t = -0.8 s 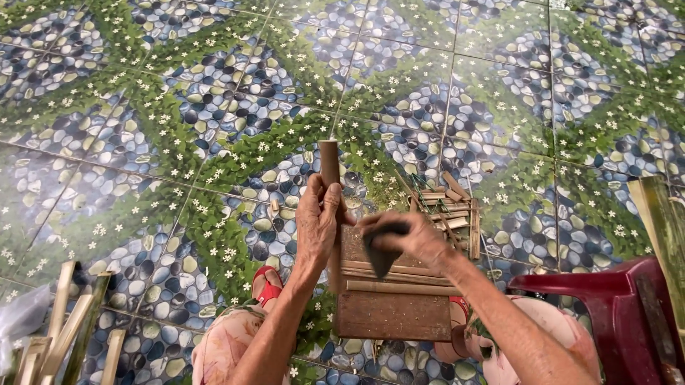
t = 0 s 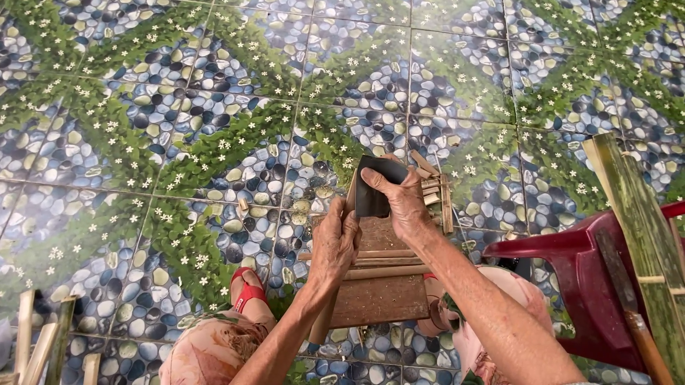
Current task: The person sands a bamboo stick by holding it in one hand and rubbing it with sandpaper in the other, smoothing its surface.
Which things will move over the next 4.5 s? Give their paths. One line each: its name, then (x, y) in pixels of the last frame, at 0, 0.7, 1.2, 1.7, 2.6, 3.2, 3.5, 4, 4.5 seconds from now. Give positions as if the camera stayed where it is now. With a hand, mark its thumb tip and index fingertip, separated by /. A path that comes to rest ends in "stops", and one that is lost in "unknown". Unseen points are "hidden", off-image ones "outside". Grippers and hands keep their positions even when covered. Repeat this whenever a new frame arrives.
brown bamboo stick: (336, 257) (334, 243) (324, 232) (324, 236) (318, 236) (315, 244) (317, 244) (319, 251) (300, 232)
dark sandpaper piece: (377, 185) (397, 173) (388, 194) (381, 194) (380, 189) (379, 186) (380, 183) (386, 178) (372, 197)
left hand: (352, 209)/(359, 216) (352, 209)/(358, 217) (344, 214)/(343, 231) (342, 217)/(343, 235) (343, 211)/(341, 230) (351, 213)/(347, 231) (351, 214)/(347, 231) (357, 219)/(351, 225) (298, 181)/(312, 191)
right hand: (360, 169)/(371, 167) (386, 157)/(393, 152) (372, 188)/(370, 177) (366, 199)/(366, 184) (367, 194)/(367, 182) (363, 180)/(367, 174) (365, 175)/(368, 171) (377, 160)/(382, 154) (353, 186)/(355, 175)

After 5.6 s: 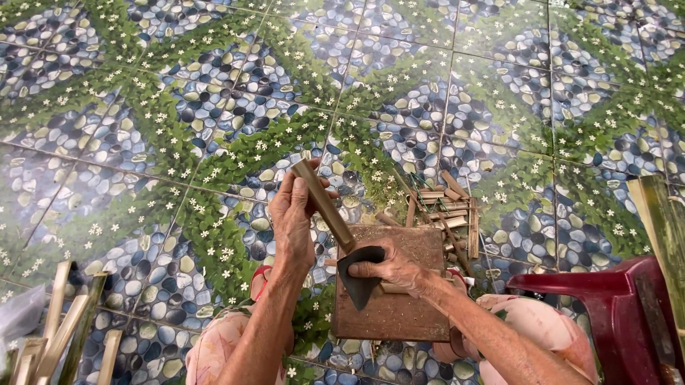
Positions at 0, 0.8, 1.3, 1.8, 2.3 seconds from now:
brown bamboo stick: (337, 227) (338, 235) (336, 241) (332, 245) (348, 223)
dark sandpaper piece: (361, 275) (354, 275) (350, 283) (342, 289) (355, 265)
left hand: (299, 178)/(312, 160) (305, 178)/(315, 160) (306, 178)/(322, 172) (300, 175)/(326, 181) (339, 188)/(344, 176)
right hand: (347, 270)/(349, 270) (346, 267)/(344, 269) (342, 281)/(338, 276) (330, 285)/(331, 285) (350, 266)/(344, 257)

